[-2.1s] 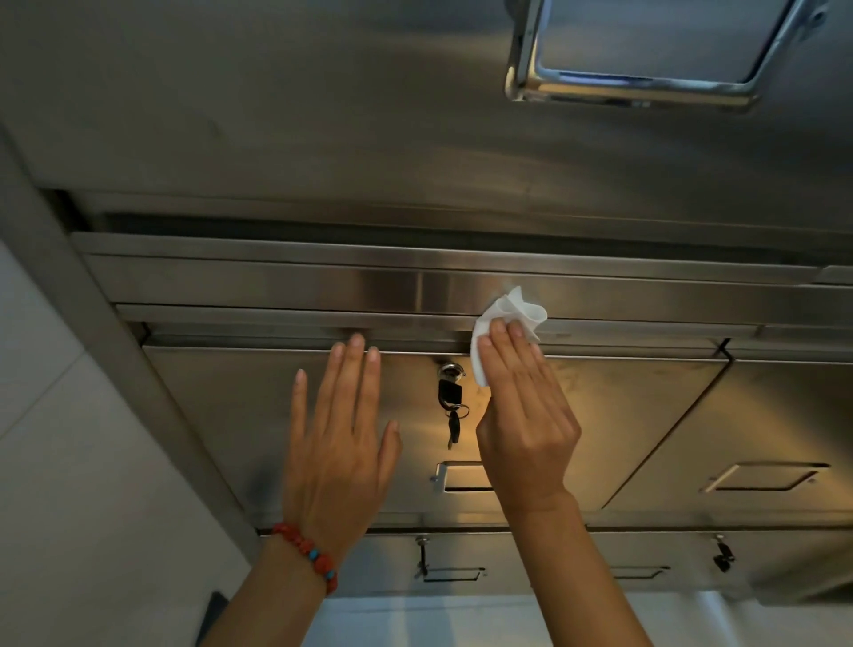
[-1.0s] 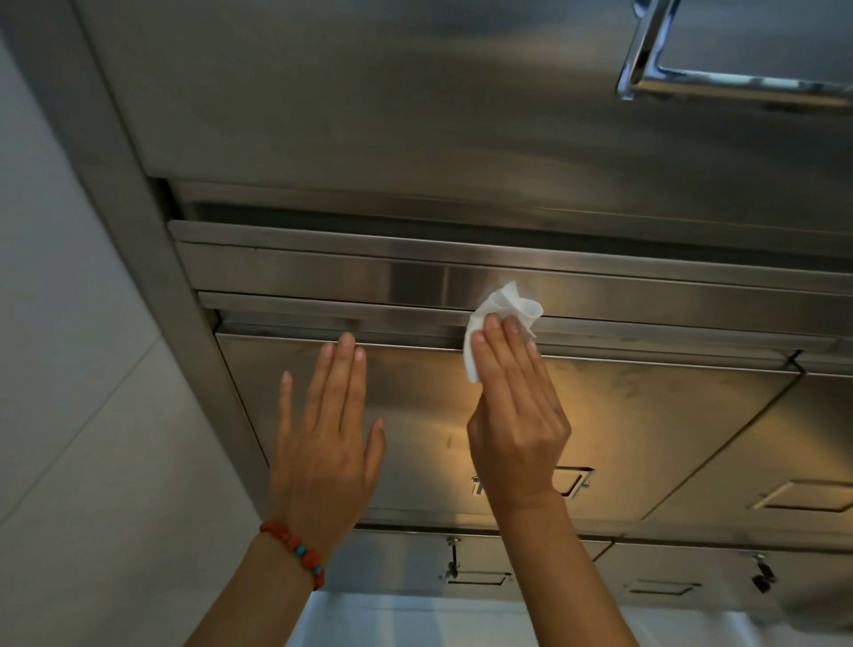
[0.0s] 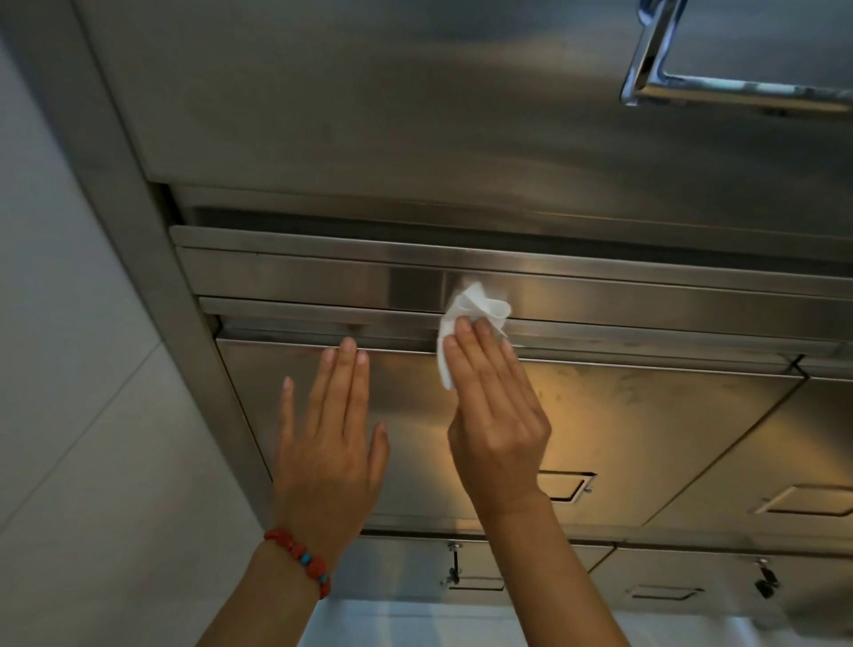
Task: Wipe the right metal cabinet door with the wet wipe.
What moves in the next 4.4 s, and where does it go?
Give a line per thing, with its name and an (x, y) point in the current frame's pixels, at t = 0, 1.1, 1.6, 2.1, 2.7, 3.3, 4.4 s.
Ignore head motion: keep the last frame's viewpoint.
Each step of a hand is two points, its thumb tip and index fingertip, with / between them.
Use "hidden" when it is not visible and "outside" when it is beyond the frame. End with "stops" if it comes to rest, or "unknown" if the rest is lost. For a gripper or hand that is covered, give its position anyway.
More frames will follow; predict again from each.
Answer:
white wet wipe: (469, 320) (441, 318) (503, 323) (416, 315) (320, 308) (263, 303) (366, 316)
left hand: (378, 414)/(351, 352) (376, 412)/(350, 354) (375, 413)/(351, 352) (327, 409)/(299, 352) (282, 397)/(254, 349) (282, 397)/(247, 356) (313, 413)/(283, 354)
right hand: (461, 361)/(456, 331) (448, 355)/(433, 327) (486, 359)/(489, 332) (416, 356)/(399, 326) (324, 346)/(307, 321) (261, 341)/(252, 320) (379, 351)/(359, 327)

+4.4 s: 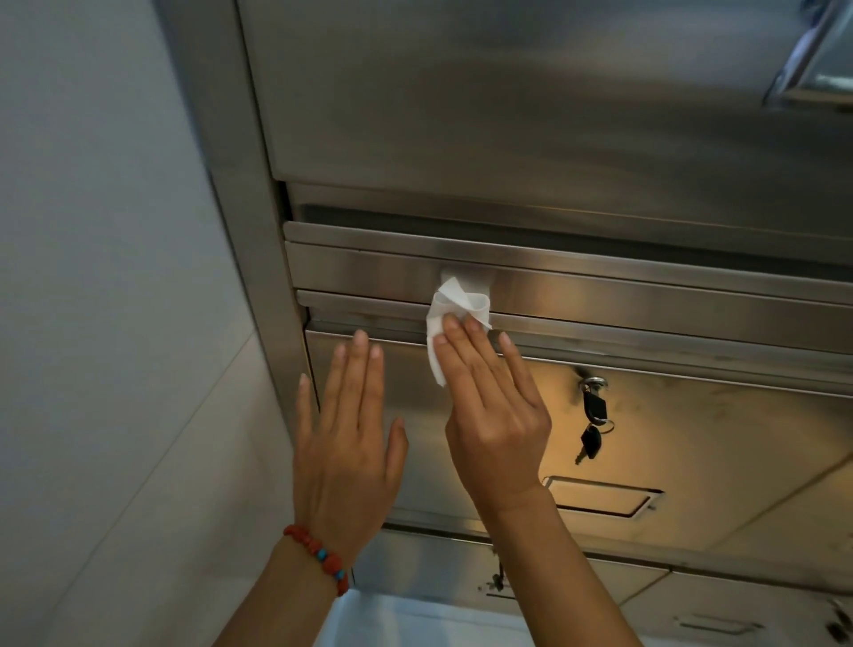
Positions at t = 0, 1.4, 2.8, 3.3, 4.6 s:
white wet wipe: (454, 316) outside (841, 546) (793, 587) (709, 572)
left hand: (394, 408)/(365, 349) outside (776, 573)/(763, 523) (728, 608)/(721, 569) (659, 596)/(644, 557)
right hand: (467, 351)/(445, 327) outside (847, 578)/(833, 552) (793, 614)/(784, 591) (715, 597)/(695, 568)

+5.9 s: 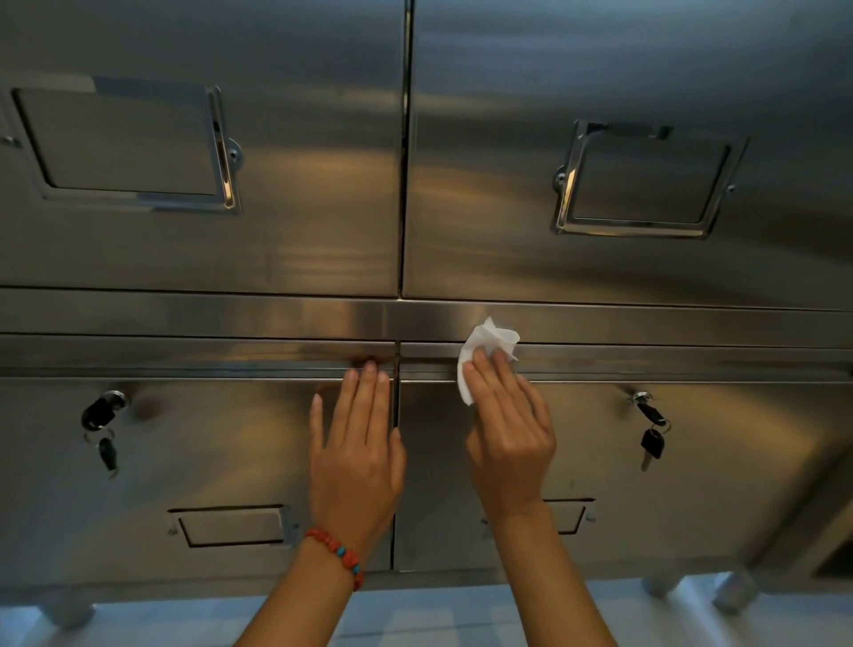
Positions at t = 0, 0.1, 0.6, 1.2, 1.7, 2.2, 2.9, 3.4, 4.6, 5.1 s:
white wet wipe: (485, 350) (485, 349) (496, 349) (524, 350) (528, 346) (472, 342) (493, 349) (579, 354) (656, 357) (643, 352)
left hand: (392, 424)/(374, 377) (392, 424)/(374, 378) (395, 425)/(375, 379) (394, 425)/(374, 377) (398, 427)/(375, 379) (396, 427)/(374, 380) (395, 426)/(373, 378) (396, 428)/(373, 379) (478, 431)/(480, 379) (477, 429)/(480, 378)
right hand: (486, 386)/(473, 358) (489, 383)/(474, 356) (505, 385)/(485, 356) (534, 386)/(517, 358) (535, 384)/(521, 353) (477, 382)/(462, 352) (507, 384)/(485, 357) (590, 393)/(570, 360) (660, 392)/(645, 362) (655, 396)/(638, 358)

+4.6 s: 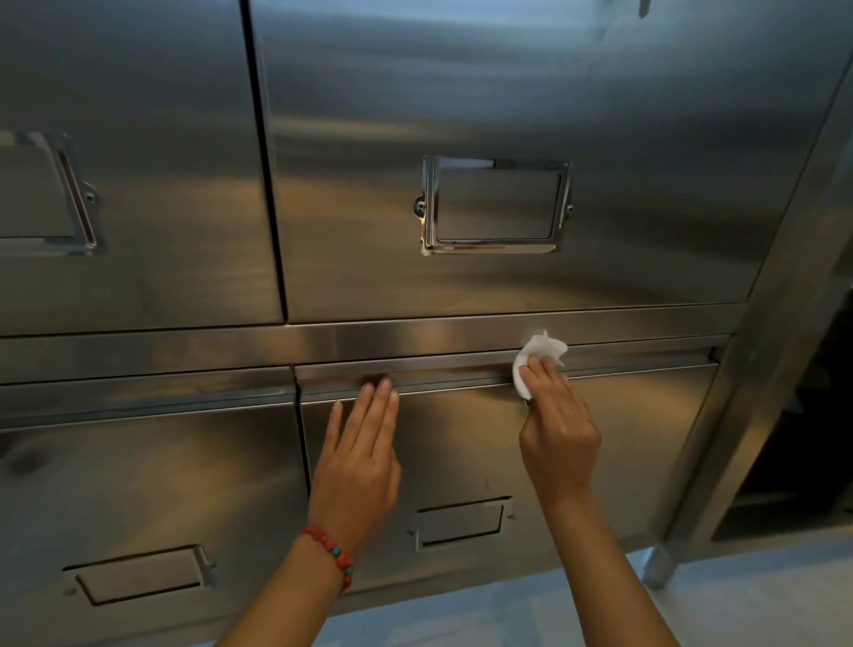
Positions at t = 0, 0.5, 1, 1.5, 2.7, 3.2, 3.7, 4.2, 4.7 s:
white wet wipe: (537, 358) (527, 354) (543, 354) (526, 354) (488, 354) (476, 360) (528, 359) (505, 355) (503, 357)
right hand: (542, 389)/(528, 363) (541, 393)/(522, 360) (558, 389)/(537, 358) (545, 386)/(523, 357) (499, 389)/(481, 362) (492, 401)/(470, 369) (540, 398)/(522, 363) (522, 392)/(505, 362) (513, 394)/(495, 363)

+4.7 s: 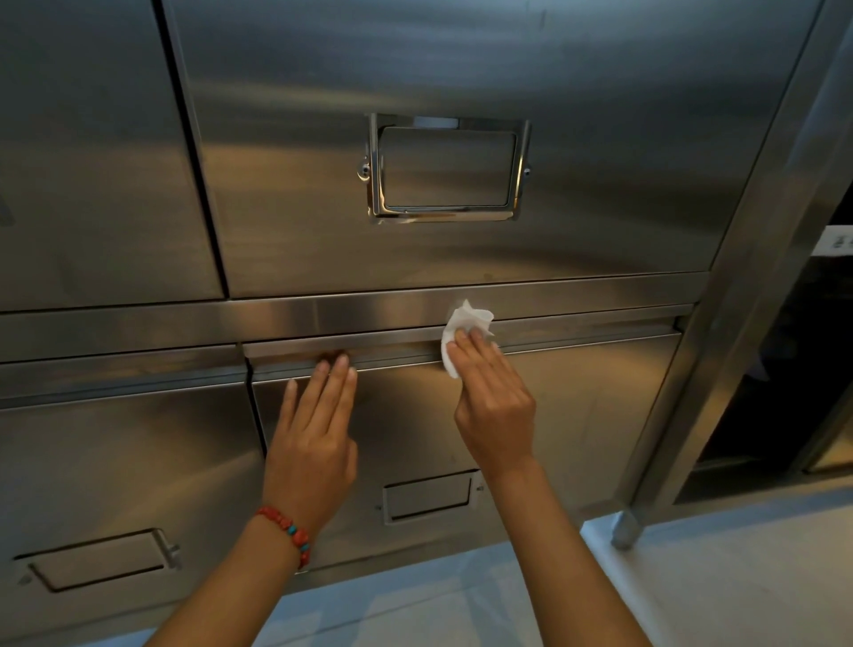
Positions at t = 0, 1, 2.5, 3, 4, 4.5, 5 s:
white wet wipe: (464, 331) (547, 325) (585, 316) (600, 314) (563, 320) (589, 319) (608, 317)
right hand: (474, 368)/(455, 337) (557, 361)/(541, 329) (579, 360)/(576, 326) (592, 359)/(592, 326) (562, 366)/(555, 329) (587, 361)/(581, 328) (605, 353)/(600, 326)

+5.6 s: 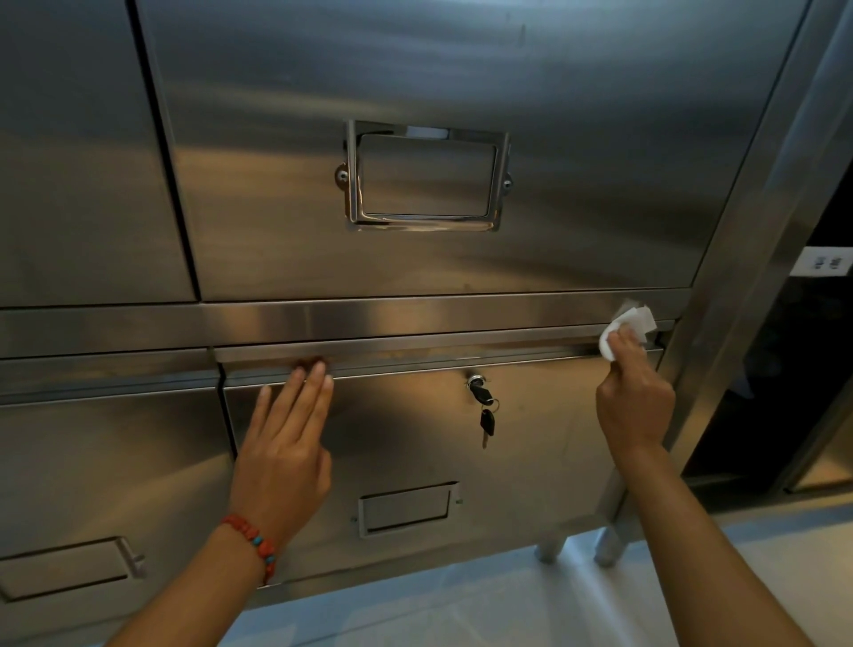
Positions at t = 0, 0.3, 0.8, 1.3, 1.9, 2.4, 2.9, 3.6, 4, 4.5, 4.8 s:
white wet wipe: (626, 328) (608, 331) (637, 326) (569, 331) (506, 337) (428, 339) (384, 342) (405, 362) (445, 351) (488, 314) (525, 226)
left hand: (314, 439)/(320, 379) (312, 441)/(320, 380) (314, 440)/(320, 380) (313, 442)/(320, 381) (307, 465)/(320, 384) (305, 471)/(320, 388) (305, 473)/(320, 389) (323, 463)/(331, 397) (386, 409)/(396, 383) (439, 333)/(438, 322) (463, 228)/(450, 235)
right hand: (612, 364)/(614, 336) (601, 370)/(599, 339) (628, 366)/(624, 338) (561, 374)/(560, 340) (507, 383)/(497, 346) (434, 388)/(417, 348) (393, 382)/(374, 350) (417, 407)/(396, 371) (465, 393)/(442, 356) (505, 372)/(484, 318) (542, 299)/(524, 232)

